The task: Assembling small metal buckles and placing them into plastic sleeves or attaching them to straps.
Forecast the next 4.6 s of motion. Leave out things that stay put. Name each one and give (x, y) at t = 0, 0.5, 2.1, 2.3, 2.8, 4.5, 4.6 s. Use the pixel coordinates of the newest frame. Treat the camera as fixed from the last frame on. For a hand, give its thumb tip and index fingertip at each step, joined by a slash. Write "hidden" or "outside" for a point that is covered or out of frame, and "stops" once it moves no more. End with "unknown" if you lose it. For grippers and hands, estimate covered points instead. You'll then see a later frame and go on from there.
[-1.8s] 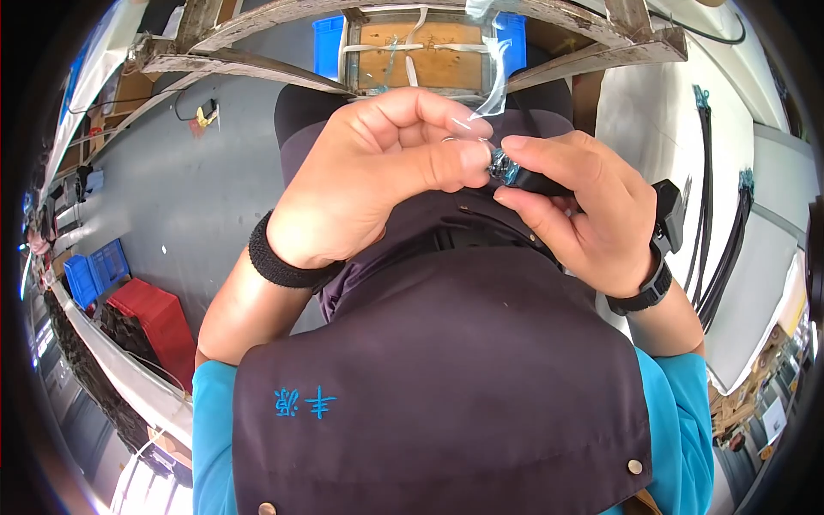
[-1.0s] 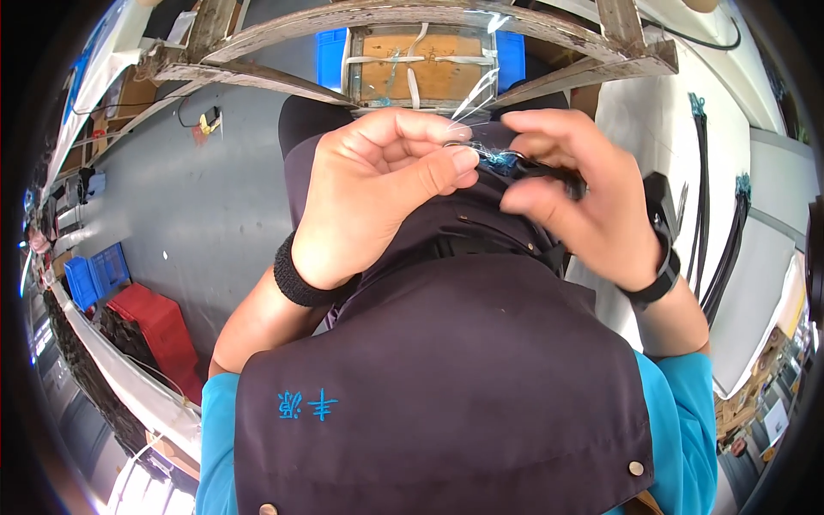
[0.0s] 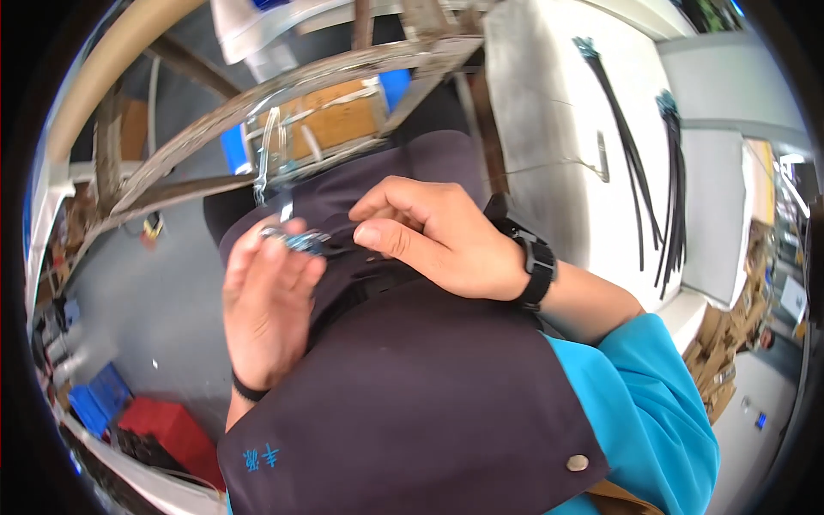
black strap with metal snap hook: (332, 242) (358, 260) (333, 264) (360, 231) (402, 223) (655, 123) (649, 116)
metal thread snips: (601, 156) (618, 151) (367, 207) (496, 175) (596, 159) stops
clear bluish plastic film strip: (270, 167) (268, 195) hidden hidden hidden hidden hidden
left hand: (268, 245)/(273, 219) (262, 264)/(266, 237) (274, 277)/(271, 257) (285, 272)/(277, 251) (338, 218)/(331, 200) (338, 223)/(345, 189) (333, 225)/(339, 193)
right hand: (370, 232)/(364, 223) (614, 161)/(617, 156) (384, 190)/(378, 203) (574, 133)/(571, 141) (561, 152)/(584, 121) (641, 93)/(641, 89) (629, 84)/(631, 81)

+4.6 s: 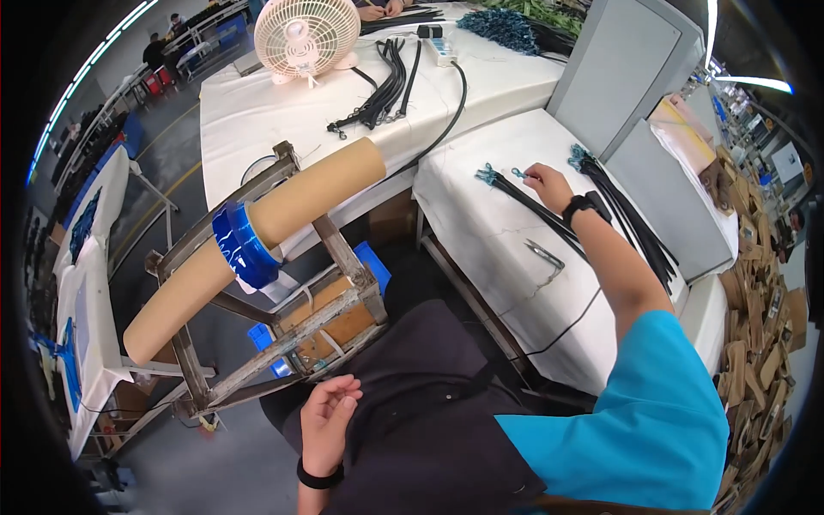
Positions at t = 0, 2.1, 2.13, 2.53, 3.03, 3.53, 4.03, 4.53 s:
black strap with metal snap hook: (412, 76) (412, 76) (412, 76) (412, 76) (407, 69) (413, 28) outside (324, 395)
left hand: (353, 398)/(351, 379) (377, 375)/(378, 361) (375, 379)/(375, 364) (372, 374)/(374, 360) (368, 375)/(368, 362) unknown
right hand: (527, 182)/(528, 177) (439, 47)/outside (415, 56)/(405, 26) (408, 113)/(388, 104) (403, 120)/(394, 119) (421, 30)/(423, 21) unknown

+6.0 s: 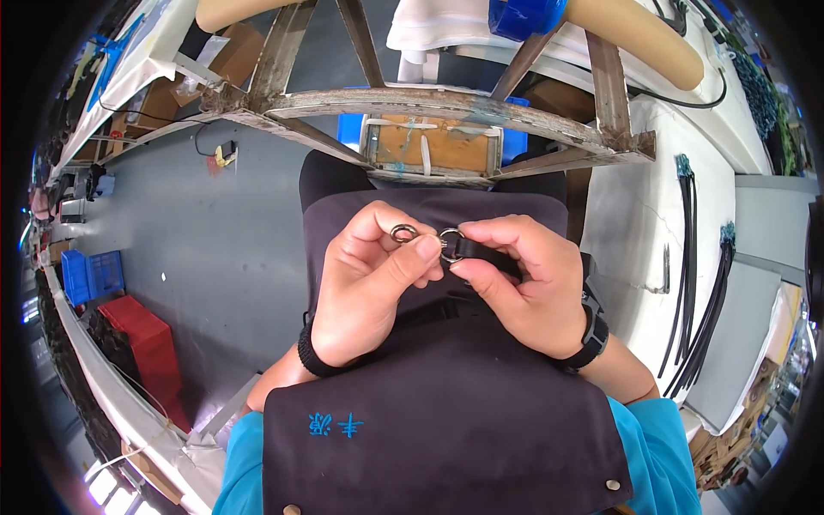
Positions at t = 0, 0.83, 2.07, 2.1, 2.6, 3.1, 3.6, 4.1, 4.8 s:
black strap with metal snap hook: (483, 254) (511, 232) (498, 253) (498, 252) (494, 267) (504, 264) (512, 260) stops
clear bluish plastic film strip: hidden hidden (485, 200) (486, 199) (484, 206) (487, 192) (489, 194) (492, 177) (486, 173)
left hand: (429, 244)/(413, 241) (458, 219)/(460, 203) (464, 238)/(461, 225) (469, 233)/(464, 221) (472, 231)/(464, 200) (475, 224)/(480, 219) (479, 240)/(479, 228) (479, 222)/(484, 217) (468, 199)/(473, 199)
right hand: (461, 267)/(471, 234) (491, 243)/(504, 213) (488, 254)/(488, 229) (488, 256)/(489, 232) (480, 276)/(492, 254) (501, 273)/(511, 253) (493, 271)/(511, 238) (505, 256)/(517, 247) (492, 266)/(504, 238)

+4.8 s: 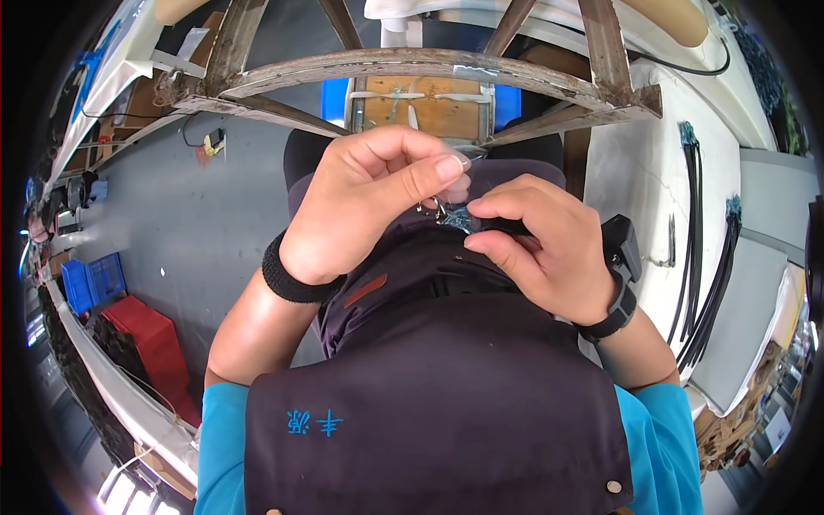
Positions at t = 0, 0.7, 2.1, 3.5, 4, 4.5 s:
metal thread snips: (671, 241) (671, 241) (662, 208) (537, 191) (637, 219) (675, 234)
black strap with metal snap hook: (500, 225) (503, 221) (517, 247) (498, 254) (524, 256) (512, 253)
clear bluish plastic film strip: (463, 135) (461, 128) (445, 159) (431, 202) (458, 197) hidden
left hand: (443, 165)/(451, 165) (433, 201)/(436, 172) (440, 218)/(440, 191) (428, 235)/(424, 212) (457, 231)/(460, 199) (421, 219)/(448, 209)
right hand: (476, 241)/(487, 208) (474, 232)/(484, 191) (654, 231)/(653, 221) (553, 190)/(530, 214) (664, 209)/(681, 197) (490, 256)/(489, 235)

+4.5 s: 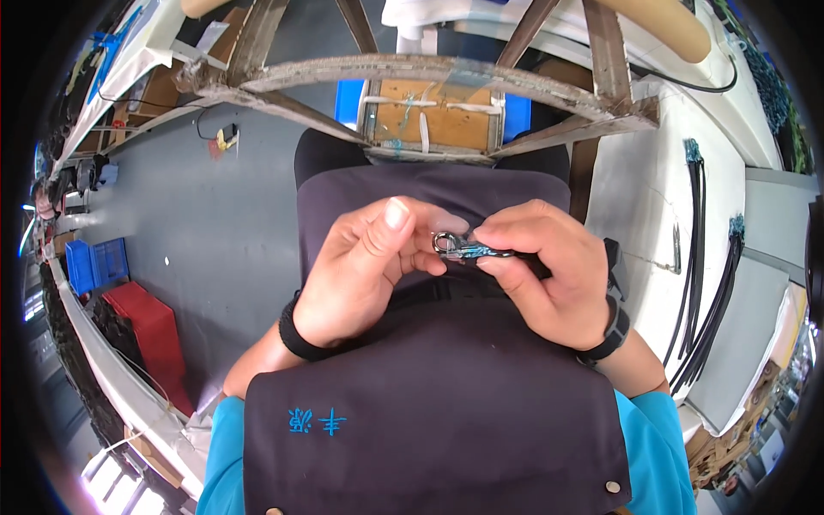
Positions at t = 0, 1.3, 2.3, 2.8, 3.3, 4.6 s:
black strap with metal snap hook: (509, 255) (520, 288) (719, 231) (694, 247) hidden hidden
left hand: (423, 217)/(450, 210) (459, 297)/(465, 257) (440, 228)/(449, 203) (457, 220)/(461, 197) (465, 216)/(471, 194) (453, 216)/(457, 194)
right hand: (487, 257)/(487, 236) (519, 253)/(504, 277) (722, 192)/(722, 192) (676, 159)/(695, 148) (670, 28)/(667, 18) unknown

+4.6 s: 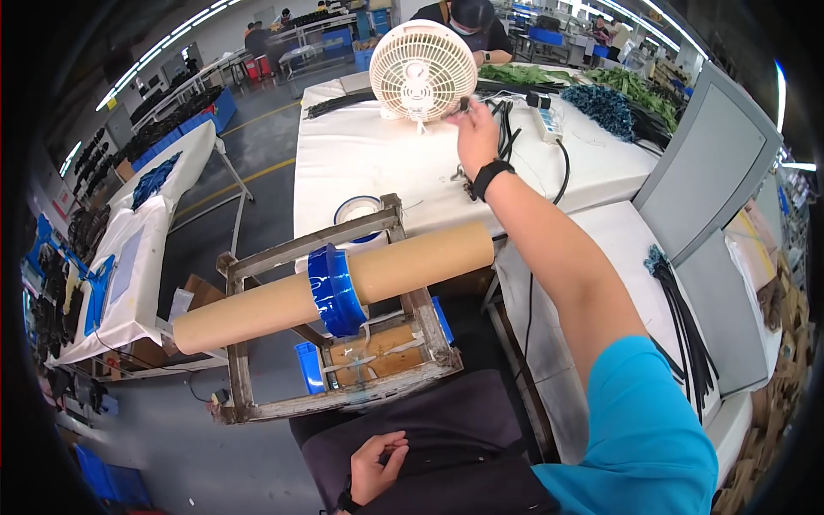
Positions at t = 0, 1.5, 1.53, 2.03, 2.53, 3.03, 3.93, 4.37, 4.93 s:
black strap with metal snap hook: (466, 108) (433, 183) (432, 183) (422, 176) (405, 201) (412, 192) (441, 99) (430, 106) (420, 192)
black strap with metal snap hook: hidden hidden hidden hidden hidden hidden (455, 123) (443, 133) (406, 179)
left hand: (404, 446)/(400, 433) (399, 447)/(395, 437) (399, 448)/(395, 437) (415, 445)/(413, 430) (403, 448)/(401, 436) (403, 445)/(401, 432) (402, 446)/(400, 432) (383, 467)/(386, 448) (332, 214)/(311, 159)
right hand: (463, 113)/(463, 100) (418, 166)/(425, 165) (417, 171)/(425, 169) (424, 181)/(429, 184) (408, 201)/(412, 199) (419, 203)/(427, 195) (466, 30)/(460, 33) (438, 58)/(437, 63) (397, 163)/(400, 160)

